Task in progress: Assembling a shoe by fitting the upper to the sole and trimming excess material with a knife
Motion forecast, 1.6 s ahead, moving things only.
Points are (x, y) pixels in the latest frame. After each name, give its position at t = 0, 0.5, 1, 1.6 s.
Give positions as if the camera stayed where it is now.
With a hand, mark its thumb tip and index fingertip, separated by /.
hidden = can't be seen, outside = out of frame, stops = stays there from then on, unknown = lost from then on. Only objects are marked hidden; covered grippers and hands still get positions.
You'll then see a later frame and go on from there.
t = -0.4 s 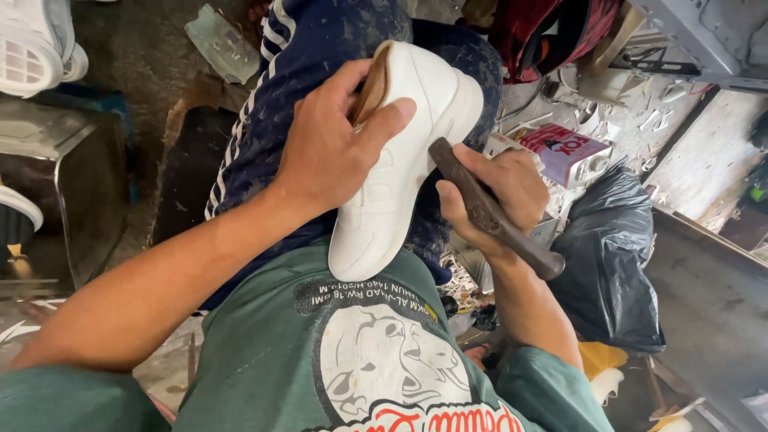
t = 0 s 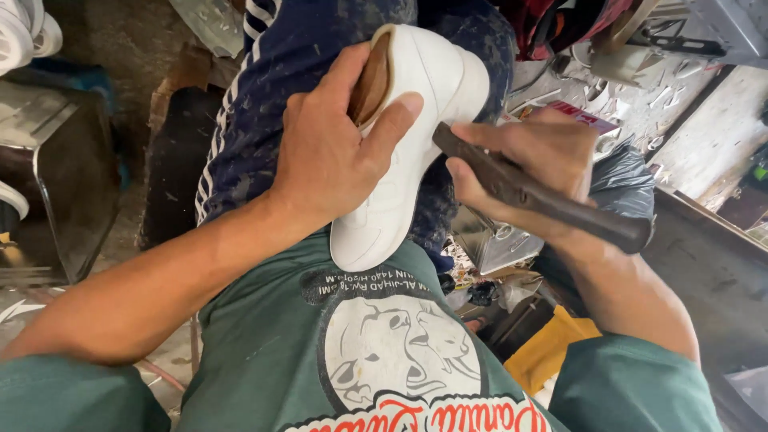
white shoe on a wooden last: (406, 138) (421, 156) (423, 113) (401, 103)
dark metal cobbler's hammer: (534, 192) (543, 190) (507, 188) (530, 148)
left hand: (410, 104)/(389, 59) (429, 151)/(405, 67) (423, 110)/(399, 35) (409, 108)/(384, 35)
right hand: (452, 154)/(458, 133) (497, 168)/(499, 135) (458, 146)/(476, 121) (459, 128)/(461, 102)

